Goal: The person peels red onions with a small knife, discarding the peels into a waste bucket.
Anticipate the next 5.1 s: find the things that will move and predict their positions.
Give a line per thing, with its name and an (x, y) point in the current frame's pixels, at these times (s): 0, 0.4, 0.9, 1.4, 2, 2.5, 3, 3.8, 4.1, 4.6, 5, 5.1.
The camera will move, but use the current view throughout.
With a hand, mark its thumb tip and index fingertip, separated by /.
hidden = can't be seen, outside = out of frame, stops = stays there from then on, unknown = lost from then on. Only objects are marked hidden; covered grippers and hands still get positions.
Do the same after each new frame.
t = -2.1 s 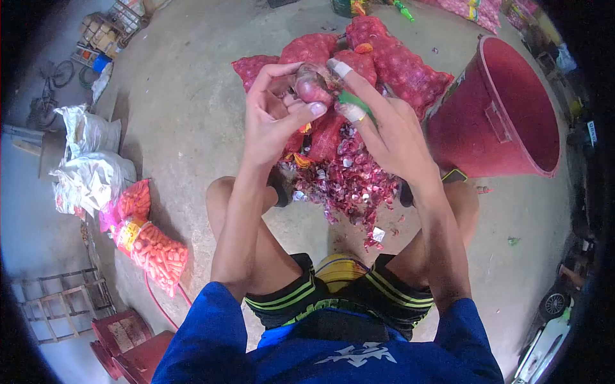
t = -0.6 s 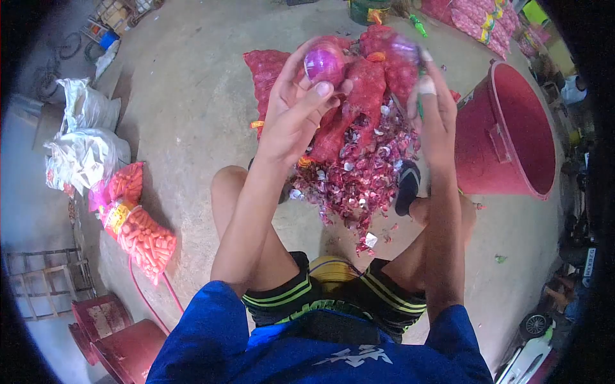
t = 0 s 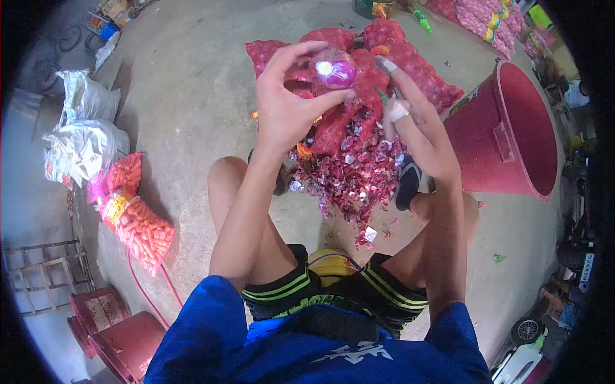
red onion: (332, 71) (336, 74) (327, 59) (354, 76) (347, 76) (362, 87) (358, 87) (340, 87) (347, 89) (341, 84) (360, 97) (360, 99)
small green-handled knife: (383, 97) (368, 101) (386, 99) (386, 92) (398, 100) (407, 92) (397, 89) (381, 99) (381, 98) (389, 104) (396, 85) (392, 90)
left hand: (347, 93)/(324, 46) (341, 96)/(334, 51) (332, 79)/(322, 46) (355, 96)/(347, 59) (341, 79)/(347, 65) (353, 82)/(362, 75) (346, 82)/(357, 73) (331, 81)/(344, 74) (340, 91)/(348, 75) (336, 84)/(341, 68) (360, 107)/(363, 71) (367, 114)/(369, 70)
right hand: (392, 105)/(384, 63) (379, 114)/(373, 70) (391, 108)/(386, 65) (388, 100)/(399, 59) (395, 116)/(394, 64) (405, 105)/(398, 66) (398, 104)/(387, 66) (382, 108)/(376, 63) (387, 111)/(373, 67) (388, 122)/(381, 71) (395, 99)/(383, 65) (393, 100)/(380, 66)

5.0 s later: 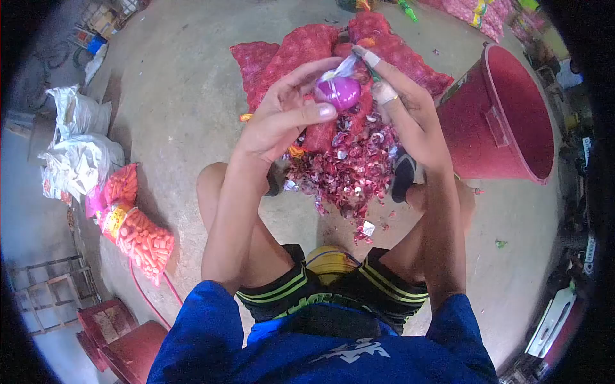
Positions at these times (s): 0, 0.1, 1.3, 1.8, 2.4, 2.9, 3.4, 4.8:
red onion: (337, 93) (337, 95) (328, 87) (310, 74) (310, 63) (295, 50) (307, 54) (312, 65)
small green-handled knife: (375, 77) (371, 82) (364, 87) hidden hidden (371, 69) (358, 79) hidden
left hand: (337, 103)/(339, 66) (345, 110)/(345, 64) (336, 112)/(318, 62) (311, 82)/(314, 53) (280, 64)/(309, 56) (273, 58)/(278, 34) (297, 65)/(287, 36) (310, 70)/(304, 42)
right hand: (374, 92)/(360, 57) (372, 93)/(356, 59) (362, 91)/(352, 60) (380, 78)/(373, 52) (399, 65)/(396, 48) (377, 77)/(383, 40) (354, 90)/(359, 45) (374, 71)/(364, 44)

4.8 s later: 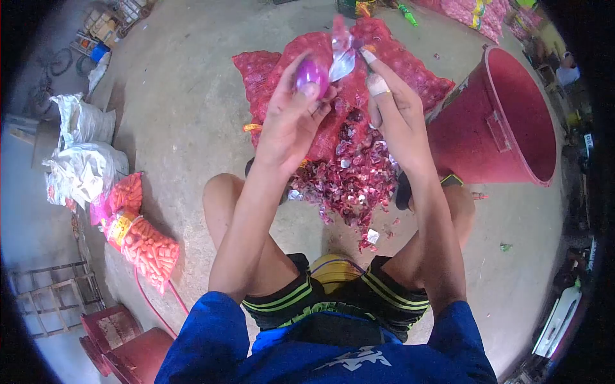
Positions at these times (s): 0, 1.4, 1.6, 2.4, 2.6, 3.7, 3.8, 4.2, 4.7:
red onion: (311, 78) (305, 86) (311, 90) (331, 103) (321, 91) (318, 89) (320, 89) (316, 86) (318, 99)
small green-handled knife: hidden (344, 107) (345, 106) (368, 95) (374, 93) (345, 103) (347, 100) (363, 90) (347, 108)
left hand: (309, 84)/(304, 54) (300, 94)/(295, 68) (311, 99)/(302, 72) (339, 135)/(326, 66) (333, 120)/(315, 64) (334, 110)/(308, 65) (334, 113)/(309, 68) (334, 111)/(305, 62) (340, 112)/(318, 77)
right hand: (374, 83)/(362, 55) (345, 121)/(342, 68) (347, 119)/(341, 67) (386, 79)/(381, 57) (377, 103)/(366, 67) (349, 117)/(342, 73) (351, 114)/(340, 74) (368, 96)/(365, 70) (358, 119)/(352, 70)

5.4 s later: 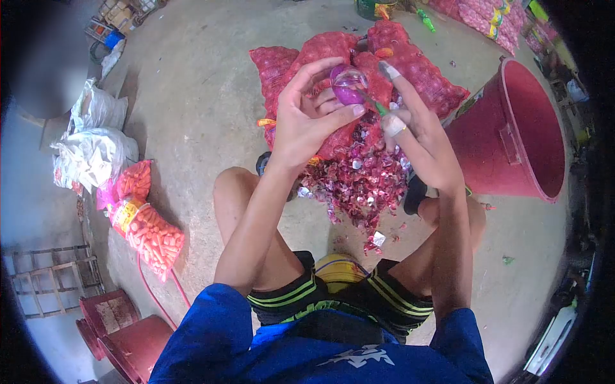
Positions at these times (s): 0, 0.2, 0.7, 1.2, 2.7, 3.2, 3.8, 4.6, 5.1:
red onion: (349, 84) (348, 85) (334, 85) (332, 88) (323, 79) (323, 86) (325, 90) (320, 82) (317, 65)
small green-handled knife: (381, 108) (377, 115) (364, 110) (364, 113) (365, 108) (348, 106) (356, 110) (358, 108) (369, 109)
left hand: (362, 112)/(339, 57) (358, 113)/(340, 59) (336, 103)/(333, 61) (343, 110)/(328, 66) (338, 102)/(311, 59) (330, 103)/(309, 70) (333, 108)/(313, 68) (316, 92)/(314, 68) (276, 66)/(329, 65)
right hand: (388, 119)/(389, 71) (383, 127)/(383, 74) (370, 126)/(376, 79) (372, 125)/(373, 82) (373, 122)/(374, 75) (358, 116)/(359, 78) (367, 122)/(368, 79) (372, 121)/(364, 81) (377, 123)/(377, 76)

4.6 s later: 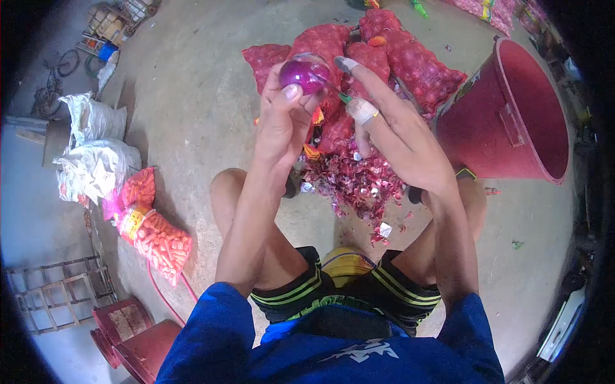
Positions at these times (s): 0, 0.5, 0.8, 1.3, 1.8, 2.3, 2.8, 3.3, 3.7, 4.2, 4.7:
red onion: (305, 75) (302, 59) (319, 66) (333, 80) (338, 84) (339, 87) (330, 80) (340, 85) (331, 85) (321, 83) (322, 85)
small green-handled knife: (344, 98) (357, 98) (359, 93) (363, 94) (392, 66) (420, 55) (406, 85) (381, 98) (364, 96) (351, 99) (354, 93)
left hand: (300, 86)/(299, 62) (260, 63)/(314, 57) (278, 61)/(330, 63) (289, 69)/(336, 75) (291, 77)/(340, 70) (318, 101)/(339, 61) (344, 107)/(316, 47) (358, 110)/(332, 58) (343, 108)/(326, 75) (333, 103)/(314, 74) (329, 104)/(336, 85)
right hand: (359, 110)/(349, 70) (366, 112)/(363, 64) (364, 109)/(362, 53) (367, 110)/(351, 56) (394, 81)/(383, 47) (421, 73)/(418, 44) (411, 96)/(400, 53) (385, 115)/(379, 59) (371, 120)/(368, 64) (361, 121)/(360, 71) (362, 110)/(366, 76)

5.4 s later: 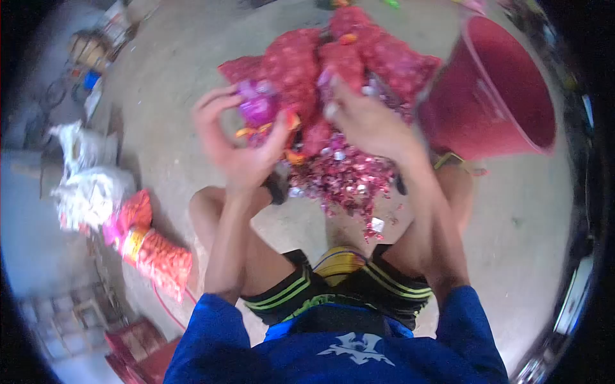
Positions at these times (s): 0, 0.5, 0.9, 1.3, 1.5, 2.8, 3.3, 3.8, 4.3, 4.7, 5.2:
red onion: (258, 103) (510, 85) hidden hidden hidden hidden hidden hidden hidden hidden hidden
small green-handled knife: (375, 101) (406, 105) (440, 115) (433, 108) (419, 97) (298, 103) (300, 95) (297, 96) (328, 71) (315, 84) (326, 68)
red onion: hidden hidden hidden hidden hidden (268, 91) (271, 90) (269, 94) (264, 87) (257, 82) (273, 82)
left hand: (283, 113)/(241, 95) (443, 4)/outside (337, 133)/(339, 128) (356, 137)/(354, 129) (354, 145)/(350, 132) (286, 110)/(254, 72) (290, 108)/(256, 71) (289, 113)/(252, 75) (258, 99)/(250, 64) (272, 99)/(244, 61) (294, 104)/(254, 65)
right hand: (336, 110)/(341, 85) (411, 107)/(416, 89) (439, 121)/(438, 103) (426, 113)/(428, 92) (420, 113)/(417, 83) (309, 118)/(301, 74) (311, 112)/(292, 70) (306, 109)/(287, 71) (330, 83)/(318, 52) (324, 100)/(317, 62) (328, 84)/(319, 59)

